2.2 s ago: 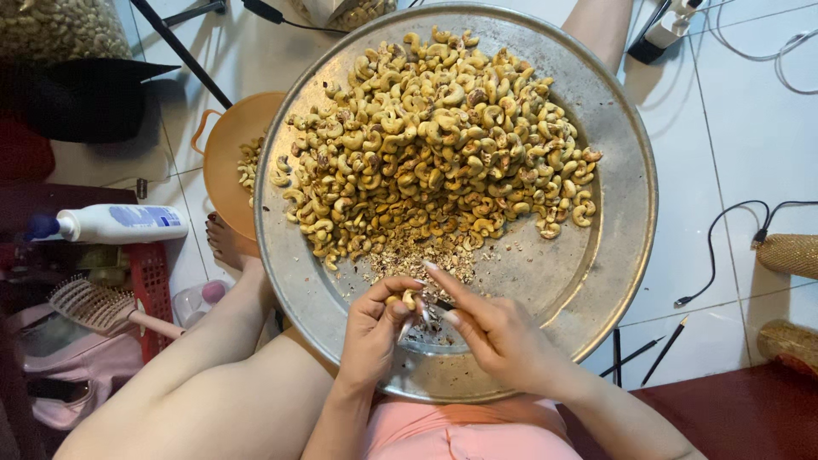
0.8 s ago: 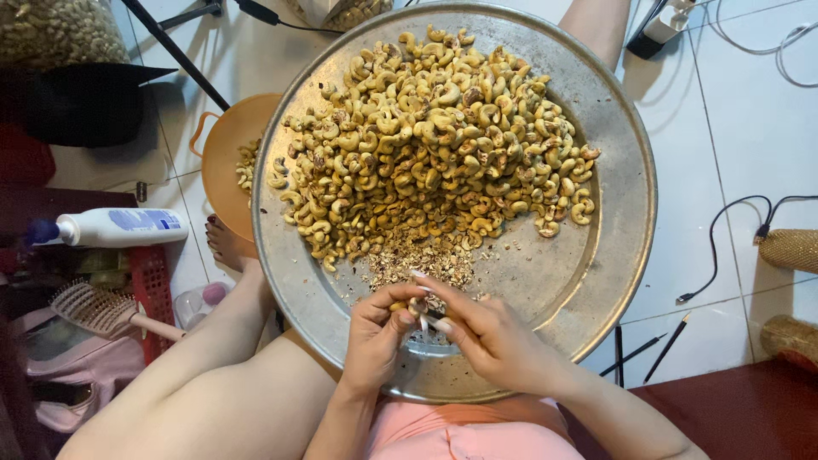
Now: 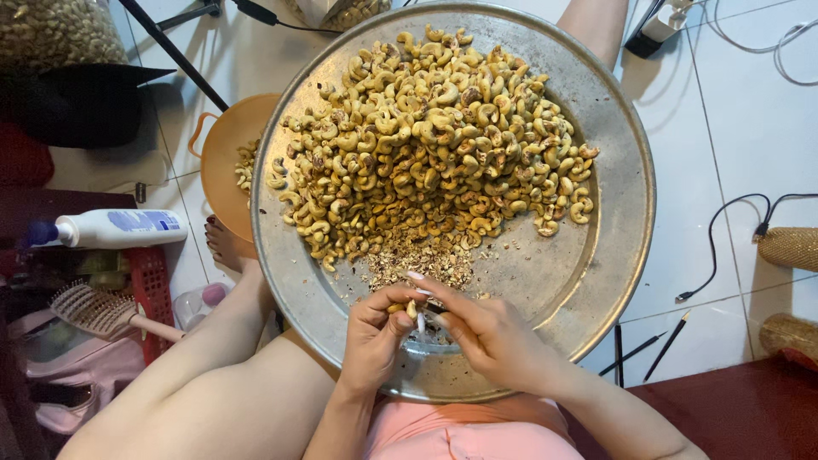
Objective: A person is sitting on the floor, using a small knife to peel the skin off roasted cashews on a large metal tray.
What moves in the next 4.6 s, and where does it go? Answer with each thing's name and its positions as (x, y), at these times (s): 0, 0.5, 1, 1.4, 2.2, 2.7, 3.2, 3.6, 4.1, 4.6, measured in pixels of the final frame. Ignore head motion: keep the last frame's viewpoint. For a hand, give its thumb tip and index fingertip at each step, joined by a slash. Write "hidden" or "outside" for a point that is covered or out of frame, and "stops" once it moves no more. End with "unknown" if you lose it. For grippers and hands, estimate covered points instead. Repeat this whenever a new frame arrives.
small black-handled knife: (435, 308) (461, 292) (471, 294) (504, 276) (514, 267) (497, 271) (491, 272) (524, 275) (543, 279) (545, 277)
roasted cashew: (412, 308) (399, 286) hidden hidden hidden hidden hidden hidden hidden hidden
left hand: (407, 316)/(421, 299) (393, 287)/(407, 277) (256, 300)/(306, 244) (167, 181)/(260, 127) (46, 225)/(171, 177) (14, 290)/(127, 255) (110, 264)/(125, 275) (287, 198)/(277, 174) (463, 245)/(457, 227) (450, 236)/(458, 221)
right hand: (440, 323)/(418, 281) (464, 303)/(449, 243) (478, 301)/(458, 246) (496, 287)/(481, 237) (507, 283)/(491, 241) (484, 290)/(466, 248) (481, 285)/(468, 243) (511, 289)/(499, 247) (530, 289)/(513, 248) (534, 292)/(515, 248)

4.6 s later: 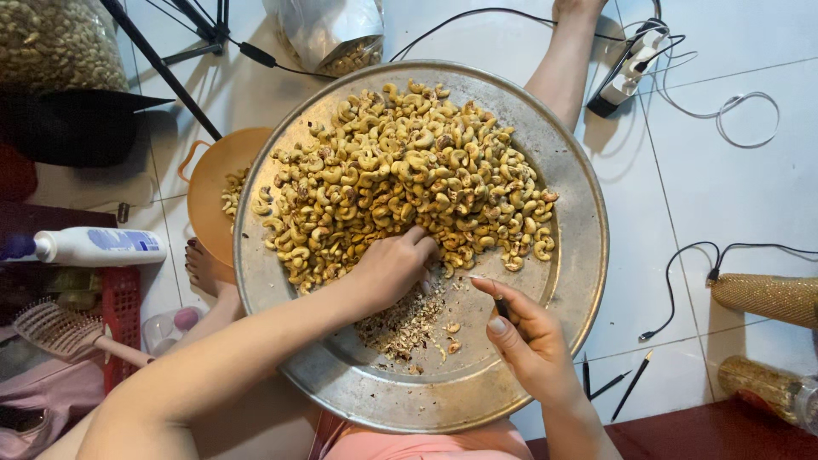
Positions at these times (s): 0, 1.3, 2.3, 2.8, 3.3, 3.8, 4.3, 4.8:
small black-handled knife: (501, 307) (515, 304) (519, 310) (455, 337) (438, 331) (423, 325) (460, 314) (495, 303)
roasted cashew: hidden hidden hidden (409, 311) (396, 316) (382, 306) (389, 311) hidden
left hand: (422, 268)/(430, 255) (429, 217)/(457, 233) (477, 247)/(488, 229) (413, 325)/(414, 300) (402, 331)/(395, 310) (379, 310)/(381, 320) (383, 313)/(392, 321) (403, 268)/(422, 277)
right hand: (490, 320)/(476, 280) (511, 313)/(493, 268) (523, 317)/(500, 272) (448, 339)/(431, 288) (425, 339)/(407, 304) (421, 339)/(405, 296) (433, 340)/(398, 302) (498, 318)/(493, 266)

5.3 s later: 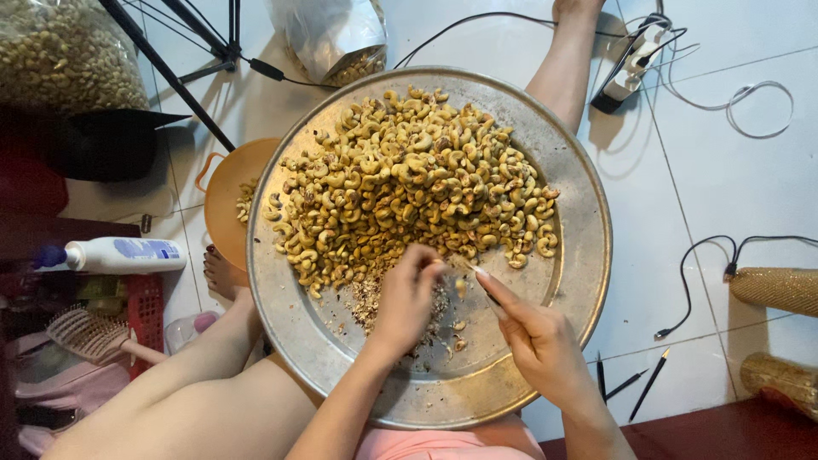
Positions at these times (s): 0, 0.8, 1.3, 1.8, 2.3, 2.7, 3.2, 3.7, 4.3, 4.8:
small black-handled knife: (493, 302) (433, 330) (431, 336) (429, 332) (428, 331) (426, 329) (423, 325) (427, 330) (422, 327) (434, 341)
roasted cashew: hidden (402, 307) (401, 319) (395, 316) (397, 316) (397, 315) (400, 316) (390, 315) (400, 320) (402, 327)
left hand: (437, 265)/(445, 268) (407, 322)/(406, 295) (409, 332)/(407, 310) (398, 330)/(402, 307) (405, 329)/(402, 309) (407, 329)/(402, 306) (409, 327)/(402, 309) (377, 330)/(403, 311) (391, 336)/(407, 309) (402, 341)/(405, 317)
right hand: (503, 319)/(483, 277) (435, 341)/(421, 289) (416, 344)/(404, 284) (414, 340)/(403, 282) (418, 339)/(409, 280) (428, 340)/(414, 283) (429, 337)/(424, 288) (423, 338)/(421, 279) (424, 339)/(422, 283) (425, 349)/(408, 295)

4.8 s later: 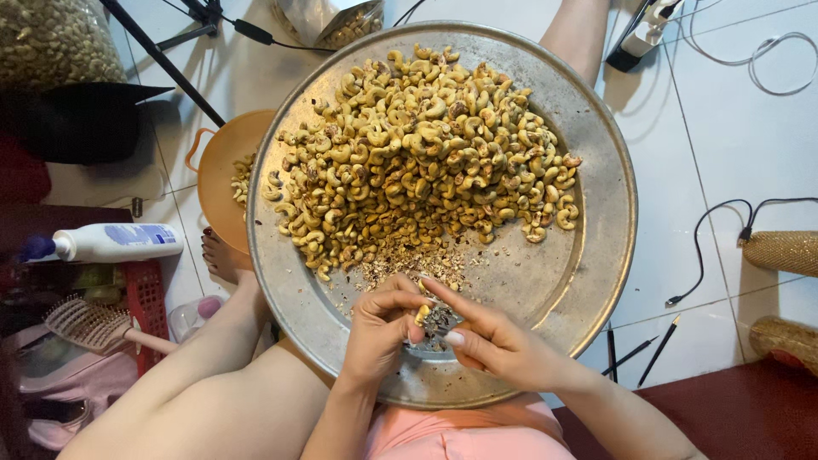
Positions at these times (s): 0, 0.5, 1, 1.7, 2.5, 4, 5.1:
small black-handled knife: (458, 327) (445, 322) (444, 321) (533, 278) (525, 285) (488, 288) (452, 329)
roasted cashew: hidden hidden hidden hidden (456, 307) (423, 287) (430, 310)
left hand: (423, 328)/(424, 301) (431, 318)/(425, 298) (428, 325)/(426, 300) (448, 295)/(447, 277) (457, 308)/(453, 297) (414, 288)/(429, 274) (433, 318)/(438, 299)
right hand: (449, 336)/(426, 278) (449, 331)/(442, 275) (448, 332)/(440, 273) (532, 283)/(532, 236) (519, 293)/(523, 243) (488, 302)/(492, 248) (456, 336)/(440, 274)

